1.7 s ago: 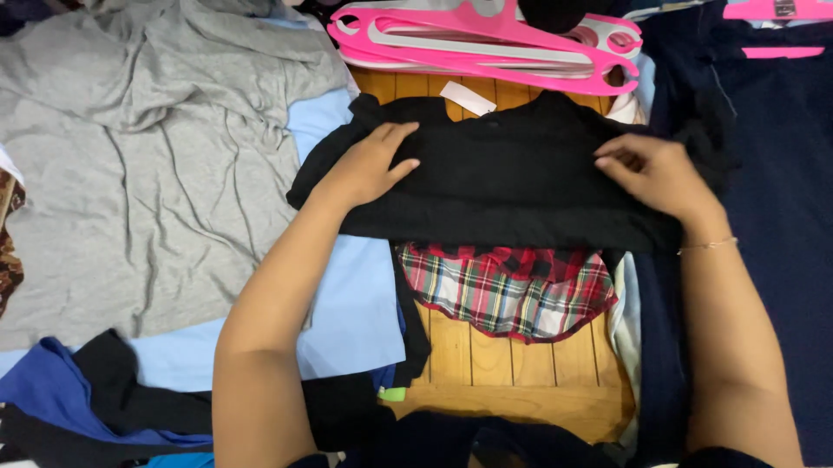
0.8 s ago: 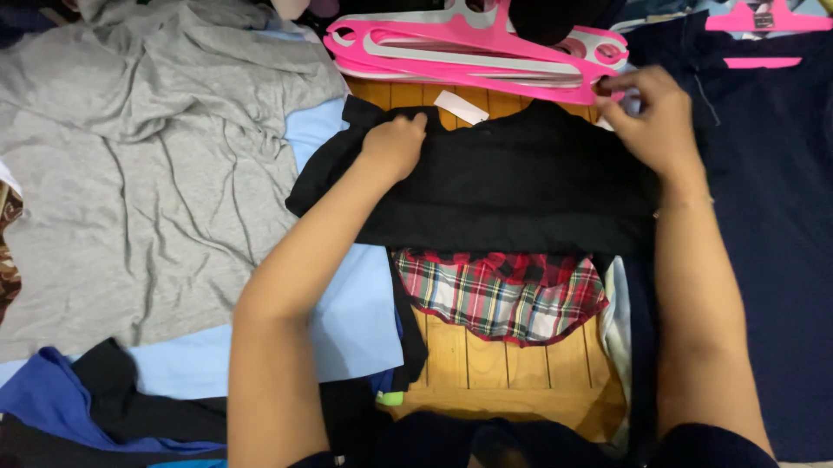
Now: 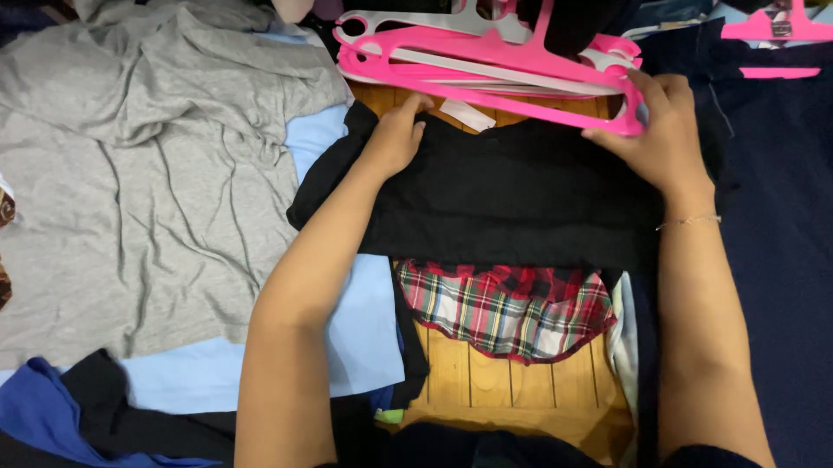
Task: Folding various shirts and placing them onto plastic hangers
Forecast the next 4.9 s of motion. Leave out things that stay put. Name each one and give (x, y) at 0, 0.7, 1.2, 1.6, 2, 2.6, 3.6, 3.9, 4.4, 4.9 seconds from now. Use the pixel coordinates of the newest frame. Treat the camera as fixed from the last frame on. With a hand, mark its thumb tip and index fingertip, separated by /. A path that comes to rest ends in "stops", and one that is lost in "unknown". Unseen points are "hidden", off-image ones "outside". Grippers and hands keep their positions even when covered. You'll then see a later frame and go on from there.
pink plastic hanger: (501, 68) (498, 72) (493, 66) (500, 62) (510, 59) (556, 100) (547, 109) (528, 107) (546, 100) (548, 72)
left hand: (419, 129)/(429, 107) (429, 137)/(421, 138) (412, 137)/(429, 120) (426, 144)/(443, 118) (419, 144)/(435, 119) (408, 120)/(414, 101) (439, 122)/(442, 87) (455, 122)/(461, 84) (421, 149)/(437, 79) (435, 149)/(436, 75)
right hand: (590, 137)/(630, 72) (578, 135)/(618, 87) (575, 129)/(625, 83) (579, 129)/(627, 93) (586, 131)/(636, 107) (635, 158)/(690, 132) (618, 163)/(675, 110) (602, 161)/(661, 104) (621, 165)/(672, 155) (531, 182)/(525, 154)

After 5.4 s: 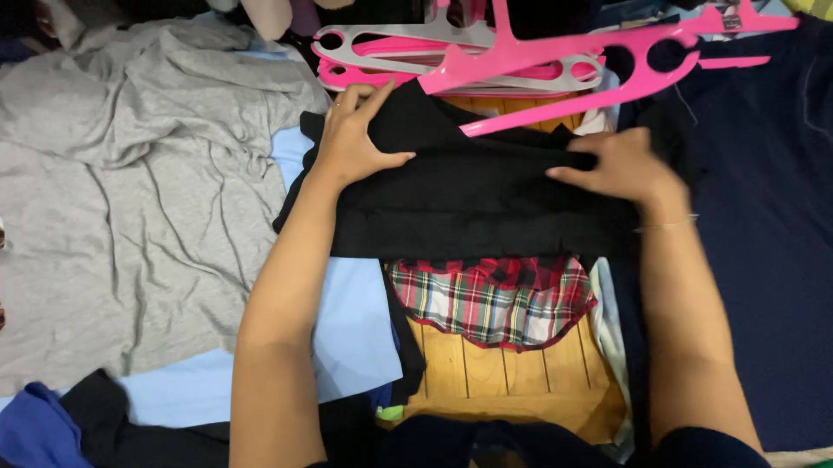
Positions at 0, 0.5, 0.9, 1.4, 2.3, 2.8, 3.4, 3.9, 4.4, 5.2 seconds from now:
black shirt with red plaid hem: (488, 208) (488, 205) (486, 204) (492, 210) (491, 214) (491, 211) (488, 194) (482, 176) (761, 195) (768, 147)
pink plastic hanger: (514, 65) (513, 68) (512, 72) (501, 95) (499, 134) (512, 110) (476, 79) (481, 78) (750, 60) (747, 27)
left hand: (405, 158)/(394, 82) (415, 159)/(399, 88) (413, 159)/(398, 89) (440, 148)/(433, 78) (439, 117)/(420, 118) (433, 173)/(429, 93) (400, 153)/(384, 82) (400, 151)/(395, 76) (642, 155)/(646, 64) unknown
right hand: (558, 178)/(574, 155) (617, 124)/(672, 67) (629, 103)/(674, 56) (634, 103)/(640, 100) (534, 127)/(544, 128) (526, 131)/(551, 85) (608, 197)/(611, 155) (592, 208)/(598, 187) outside outside

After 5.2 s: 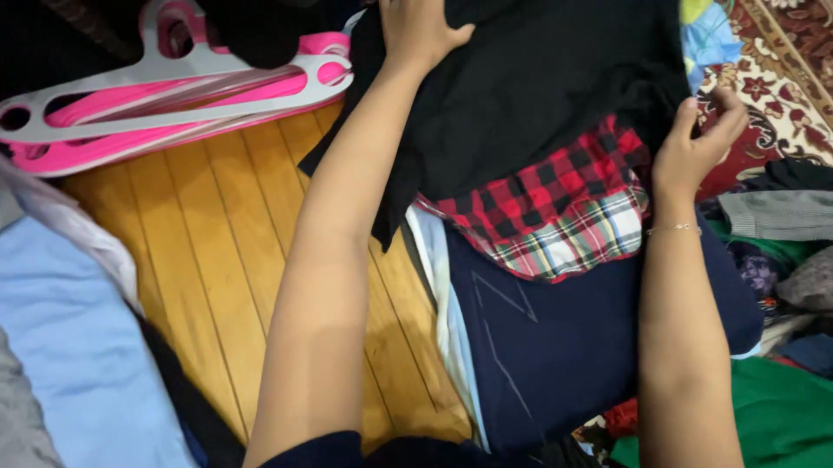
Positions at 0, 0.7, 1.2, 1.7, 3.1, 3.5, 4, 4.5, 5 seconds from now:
black shirt with red plaid hem: (521, 110) (520, 99) (526, 106) (504, 98) (552, 205) (542, 217) (544, 203) (538, 196) (532, 186)
pink plastic hanger: (467, 10) outside hidden hidden hidden hidden hidden hidden hidden
right hand: (691, 101)/(716, 86) (675, 110)/(688, 145) (783, 118)/(783, 109) (703, 114)/(736, 84) outside (758, 274)/(770, 248) (711, 237)/(713, 225) (439, 167)/(444, 119) (408, 192)/(423, 139)

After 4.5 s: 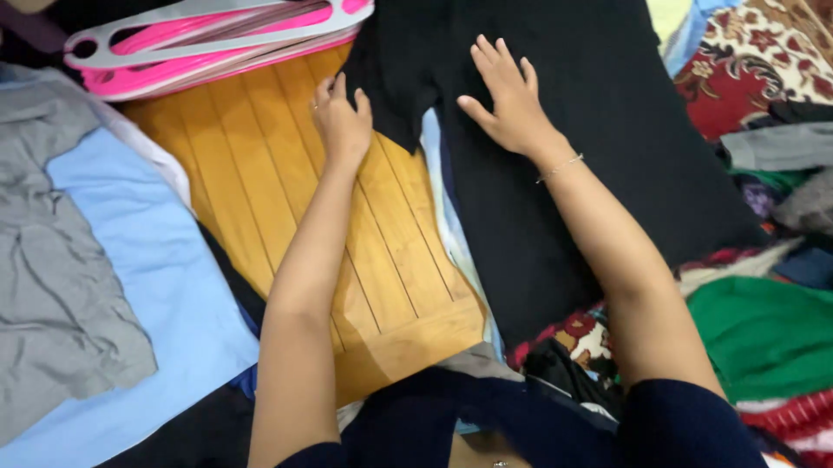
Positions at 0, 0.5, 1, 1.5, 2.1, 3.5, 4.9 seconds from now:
black shirt with red plaid hem: (566, 143) (554, 125) (590, 137) (602, 132) (601, 111) (592, 108) (466, 153)
left hand: (362, 95)/(345, 79) (414, 85)/(400, 58) outside (466, 35)/(461, 7) outside outside (321, 146)/(322, 138)
right hand: (466, 107)/(474, 55) (434, 134)/(451, 79) (440, 137)/(463, 121) (537, 61)/(536, 62) (520, 77)/(525, 60) (505, 83)/(519, 47) (341, 119)/(354, 109)

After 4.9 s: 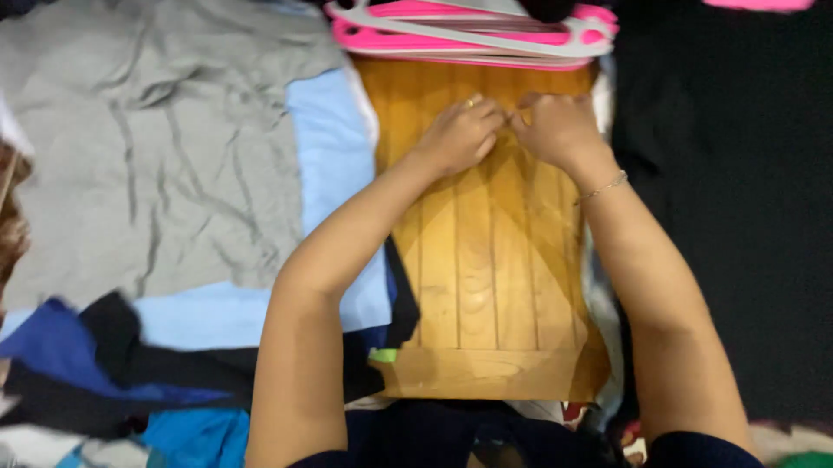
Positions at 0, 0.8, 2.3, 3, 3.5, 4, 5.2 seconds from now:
gray T-shirt: (163, 156) (148, 167) (265, 143) (450, 144) (479, 144) (475, 117) (481, 79)
left hand: (492, 133)/(496, 126) (255, 134)/(233, 96) (177, 114)/(141, 114) (332, 85)/(329, 47) (340, 87)/(336, 48) (287, 26)/(290, 13) (276, 11)/(288, 11)
right hand: (519, 115)/(530, 111) (294, 97)/(284, 99) (475, 153)/(473, 150) (702, 64)/(673, 61) (656, 122)/(667, 125) (744, 72)/(745, 61) (743, 74)/(722, 65)

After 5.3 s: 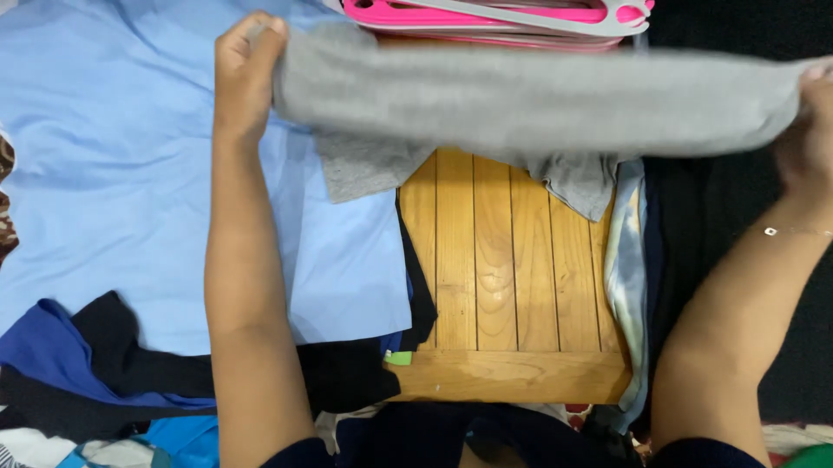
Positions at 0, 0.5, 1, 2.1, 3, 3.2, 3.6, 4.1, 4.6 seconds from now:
gray T-shirt: (514, 110) (499, 181) (499, 185) (499, 185) (499, 185) (499, 185) (506, 184) stops
white plastic hanger: (514, 13) (514, 13) (514, 13) outside (524, 35) (585, 46) (631, 71) (624, 75) (538, 83)
left hand: (284, 40)/(294, 51) (379, 109)/(380, 92) (412, 53)/(418, 43) (408, 54)/(412, 42) (380, 13)/(396, 16) (432, 49)/(447, 37) (446, 93)/(440, 97) (429, 94)/(441, 74) (466, 100)/(479, 63)
right hand: (808, 82)/(789, 76) (678, 127)/(703, 131) (589, 77)/(601, 21) (646, 39)/(647, 11) (564, 125)/(609, 24) (636, 145)/(673, 32) (685, 158)/(722, 52) (671, 159)/(701, 55) (586, 170)/(599, 66)

